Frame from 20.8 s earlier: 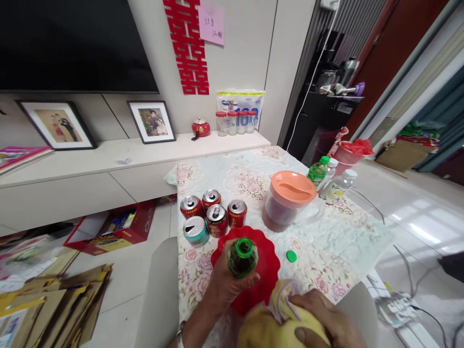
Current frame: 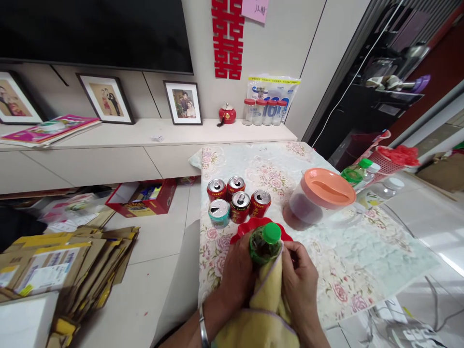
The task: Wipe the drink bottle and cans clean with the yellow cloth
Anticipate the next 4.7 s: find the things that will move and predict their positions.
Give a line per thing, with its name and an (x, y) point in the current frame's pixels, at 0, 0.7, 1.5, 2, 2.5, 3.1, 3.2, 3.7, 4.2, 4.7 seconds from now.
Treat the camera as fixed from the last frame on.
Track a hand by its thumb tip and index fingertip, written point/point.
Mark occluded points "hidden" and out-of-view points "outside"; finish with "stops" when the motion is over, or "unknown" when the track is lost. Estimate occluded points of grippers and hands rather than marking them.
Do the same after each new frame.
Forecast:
yellow cloth: (265, 311) (261, 315) (259, 318) (260, 317) (260, 321) (254, 317) (255, 319) (264, 324) (259, 322) (258, 324)
left hand: (264, 251)/(264, 237) (256, 264)/(256, 224) (262, 262)/(261, 230) (257, 263)/(258, 232) (270, 256)/(259, 231) (254, 259)/(255, 231) (253, 260)/(255, 227) (268, 258)/(260, 227) (260, 263)/(256, 227) (259, 259)/(258, 230)
right hand: (283, 244)/(279, 248) (268, 243)/(272, 253) (277, 248)/(274, 255) (273, 243)/(272, 254) (276, 254)/(276, 256) (262, 253)/(269, 261) (264, 254)/(271, 262) (283, 249)/(281, 250) (271, 255)/(274, 262) (275, 254)/(274, 261)

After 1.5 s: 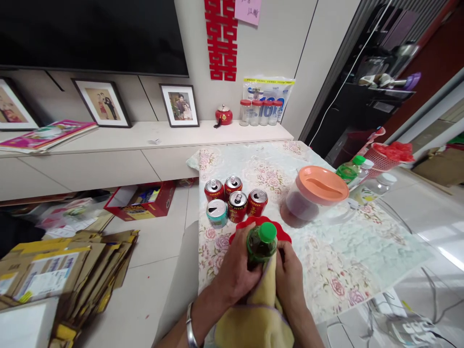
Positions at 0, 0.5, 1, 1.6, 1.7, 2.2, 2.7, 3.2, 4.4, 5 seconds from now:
left hand: (260, 259)/(259, 228) (255, 260)/(256, 229) (267, 252)/(256, 229) (252, 257)/(253, 229) (251, 257)/(252, 225) (265, 254)/(258, 224) (258, 260)/(253, 225) (257, 256)/(256, 228) (254, 259)/(255, 226) (260, 251)/(260, 226)
right hand: (274, 245)/(272, 252) (270, 240)/(270, 251) (273, 250)/(273, 253) (260, 251)/(268, 258) (262, 252)/(269, 260) (279, 245)/(277, 246) (269, 252)/(272, 259) (272, 251)/(272, 257) (267, 254)/(270, 260) (285, 248)/(281, 249)

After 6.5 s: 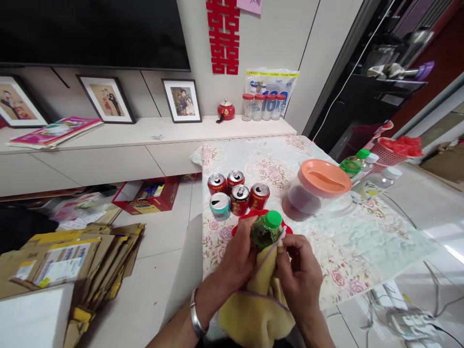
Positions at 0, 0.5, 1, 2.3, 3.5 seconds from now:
left hand: (263, 243)/(262, 218) (250, 247)/(256, 217) (269, 248)/(262, 219) (265, 250)/(264, 217) (257, 246)/(257, 213)
right hand: (282, 246)/(278, 247) (271, 240)/(274, 250) (286, 242)/(285, 244) (285, 246)/(283, 250) (268, 244)/(271, 250)

